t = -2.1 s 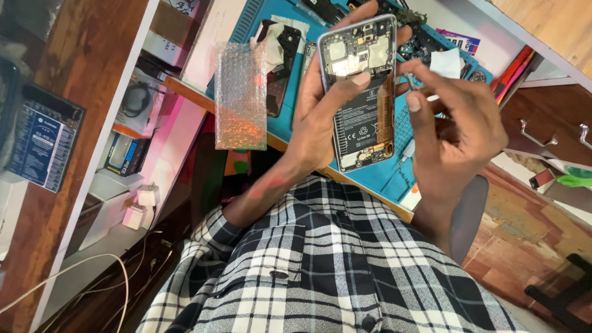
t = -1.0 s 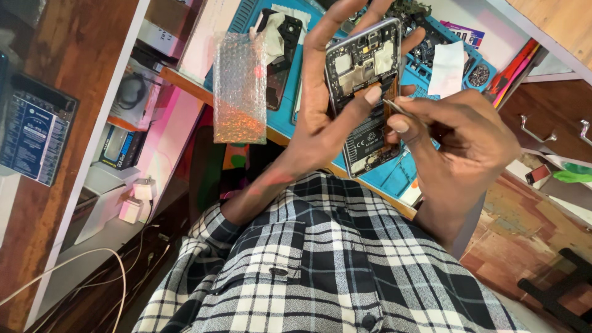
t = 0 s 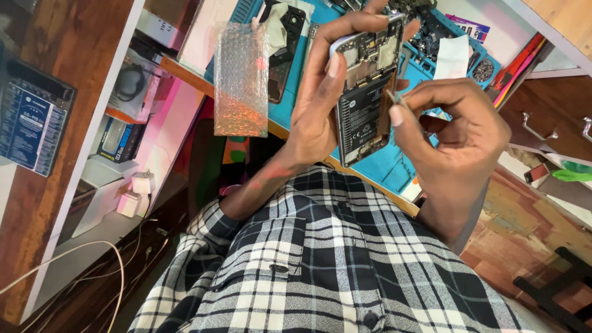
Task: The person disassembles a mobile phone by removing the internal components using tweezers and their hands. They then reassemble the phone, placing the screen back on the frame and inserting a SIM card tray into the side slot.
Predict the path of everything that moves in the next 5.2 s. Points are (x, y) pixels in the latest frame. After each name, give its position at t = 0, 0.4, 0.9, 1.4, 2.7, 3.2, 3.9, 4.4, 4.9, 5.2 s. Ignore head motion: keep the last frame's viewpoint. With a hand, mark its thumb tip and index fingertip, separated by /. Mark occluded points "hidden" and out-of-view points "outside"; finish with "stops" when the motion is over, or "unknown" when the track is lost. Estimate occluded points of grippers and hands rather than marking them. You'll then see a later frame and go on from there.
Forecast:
opened phone frame with battery: (365, 93) (362, 93) (359, 89) (361, 88) (356, 118) (355, 119) (353, 115) (359, 112) (355, 113) (349, 119)
metal tweezers: (398, 102) (380, 96) (375, 92) (378, 93) (391, 122) (379, 128) (370, 124) (370, 133) (361, 143) (384, 138)
phone motherboard: (368, 57) (367, 59) (365, 59) (367, 58) (366, 88) (357, 84) (360, 76) (368, 71) (366, 74) (347, 78)
left hand: (334, 61)/(369, 32) (332, 66)/(370, 46) (337, 71)/(370, 54) (329, 68)/(363, 56) (350, 79)/(387, 69) (323, 67)/(372, 68) (324, 62)/(368, 55) (326, 67)/(375, 48) (321, 65)/(367, 50) (301, 50)/(348, 45)
right hand: (396, 109)/(413, 98) (378, 107)/(386, 90) (370, 97)/(381, 87) (376, 97)/(387, 89) (352, 108)/(380, 87) (347, 111)/(367, 81) (344, 103)/(359, 81) (345, 99)/(357, 78) (341, 106)/(346, 86) (364, 128)/(404, 105)

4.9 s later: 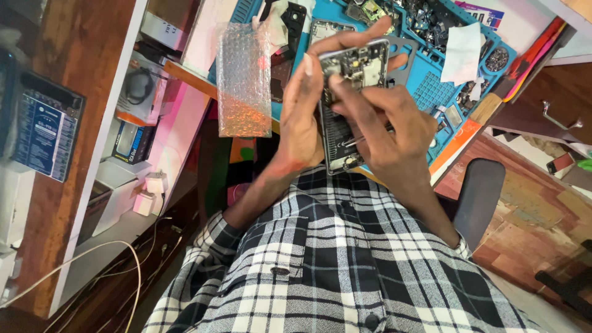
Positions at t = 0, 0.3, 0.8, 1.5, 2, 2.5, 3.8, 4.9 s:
opened phone frame with battery: (346, 111) (340, 117) (359, 107) (363, 96) (361, 98) (360, 104) (358, 108) (388, 86)
metal tweezers: (354, 141) (378, 135) (417, 126) (416, 127) (414, 123) (400, 133) (408, 122) (438, 124)
phone motherboard: (356, 70) (337, 76) (367, 67) (371, 62) (367, 62) (368, 66) (360, 72) (387, 138)
left hand: (309, 64)/(357, 46) (288, 49)/(336, 42) (338, 71)/(344, 55) (332, 74)/(343, 54) (325, 75)/(338, 51) (320, 78)/(334, 57) (316, 89)/(333, 64) (369, 167)/(384, 163)
right hand: (334, 104)/(336, 84) (355, 126)/(394, 102) (381, 112)/(375, 106) (382, 106)/(378, 94) (379, 106)/(406, 69) (370, 104)/(387, 87) (374, 98)/(407, 71) (392, 97)/(440, 78)

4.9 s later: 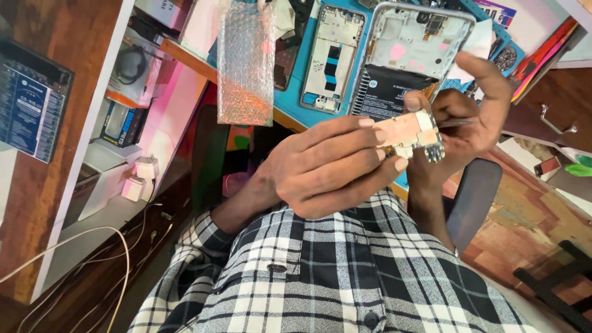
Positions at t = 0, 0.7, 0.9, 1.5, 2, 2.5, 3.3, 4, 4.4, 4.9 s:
opened phone frame with battery: (405, 79) (406, 92) (434, 88) (510, 92) (469, 97) (408, 80) (380, 66) (374, 65) (370, 66) (361, 67)
metal tweezers: (455, 122) (460, 128) (490, 130) (574, 133) (542, 134) (475, 91) (456, 101) (434, 117) (427, 114) (426, 95)
phone motherboard: (407, 135) (346, 41) (304, 11) (393, 60) (406, 52) hidden hidden (413, 51) stops
left hand: (384, 164)/(403, 162) (334, 72)/(318, 48) (304, 36)/outside (387, 68)/(387, 45) (392, 57)/(402, 23) (370, 79)/(380, 41) (337, 39)/(385, 43) (329, 37)/(377, 33) (319, 45)/(350, 27) (313, 36)/(377, 36)
right hand: (408, 90)/(462, 73) (415, 98)/(447, 100) (440, 106)/(510, 76) (537, 103)/outside (493, 121)/(544, 64) (448, 69)/(448, 48) (434, 99)/(419, 86) (399, 105)/(401, 91) (401, 93)/(398, 89) (402, 74)/(392, 109)

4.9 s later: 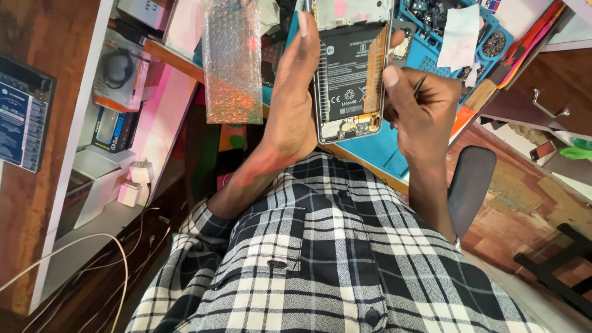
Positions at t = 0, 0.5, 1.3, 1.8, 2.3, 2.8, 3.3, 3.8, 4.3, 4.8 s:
opened phone frame with battery: (352, 59) (336, 52) (331, 50) (303, 72) (323, 40) (366, 36) (375, 66) (367, 68) (369, 67) (361, 74)
metal tweezers: (419, 85) (415, 122) (410, 115) (409, 105) (425, 99) (458, 101) (437, 115) (410, 126) (430, 112) (455, 98)
left hand: (300, 29)/(366, 26) (267, 17)/outside (260, 32)/(337, 10) (338, 101)/(310, 17) (374, 61)/(367, 33) (331, 42)/outside (398, 65)/(408, 25) (387, 81)/(400, 27) (380, 67)/(409, 22) (401, 57)/(410, 31)
right hand: (394, 65)/(385, 102) (424, 75)/(414, 49) (385, 100)/(394, 91) (366, 103)/(386, 98) (395, 105)/(394, 82) (408, 90)/(421, 68) (398, 87)/(417, 71) (376, 101)/(406, 75) (397, 89)/(414, 69) (413, 86)/(420, 67)

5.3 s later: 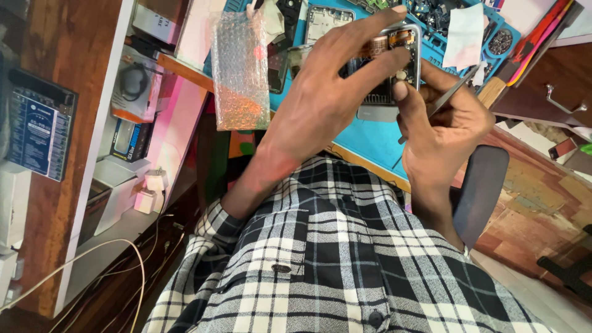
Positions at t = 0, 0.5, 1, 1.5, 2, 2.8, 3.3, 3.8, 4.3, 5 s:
opened phone frame with battery: (365, 74) (366, 74) (371, 77) (369, 70) (365, 70) (367, 141) (373, 148) (372, 150) (375, 147) (377, 143)
metal tweezers: (444, 98) (443, 94) (441, 95) (450, 95) (459, 94) (467, 82) (462, 87) (449, 88) (457, 87) (458, 88)
left hand: (368, 72)/(401, 56) (379, 65)/(396, 50) (377, 62)/(390, 48) (382, 77)/(400, 57) (399, 96)/(409, 72) (386, 110)/(407, 47) (379, 105)/(382, 93) (369, 113)/(375, 91) (362, 115)/(359, 73) (317, 155)/(321, 140)
right hand: (402, 85)/(416, 66) (400, 83)/(416, 65) (399, 87)/(411, 67) (408, 83)/(422, 64) (418, 86)/(426, 63) (437, 98)/(423, 92) (423, 93)/(415, 95) (419, 94)/(407, 92) (429, 90)/(414, 92) (430, 91)/(418, 91)

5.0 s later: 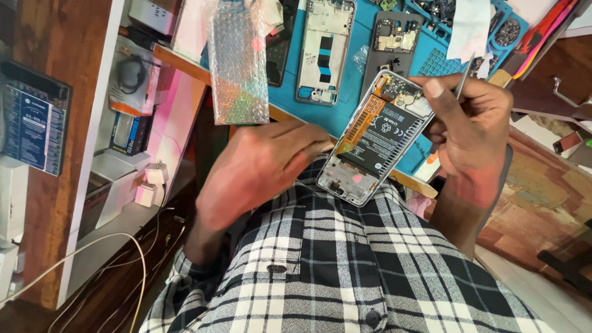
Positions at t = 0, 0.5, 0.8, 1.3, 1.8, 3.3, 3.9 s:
opened phone frame with battery: (377, 139) (372, 143) (370, 142) (367, 143) stops
metal tweezers: (462, 81) (460, 85) (453, 87) (447, 88) (442, 91) (450, 93) (447, 93)
left hand: (316, 151)/(320, 136) (313, 119)/(312, 116) (315, 116)/(313, 108) (333, 98)/(330, 89) (333, 93)/(342, 88) (338, 91)/(330, 78) (361, 102)/(368, 71)
right hand: (433, 85)/(420, 85) (424, 88)/(418, 88) (418, 88)/(413, 86) (411, 88)/(406, 85) (406, 89)/(400, 84) (408, 91)/(403, 84) (409, 92)/(404, 87)

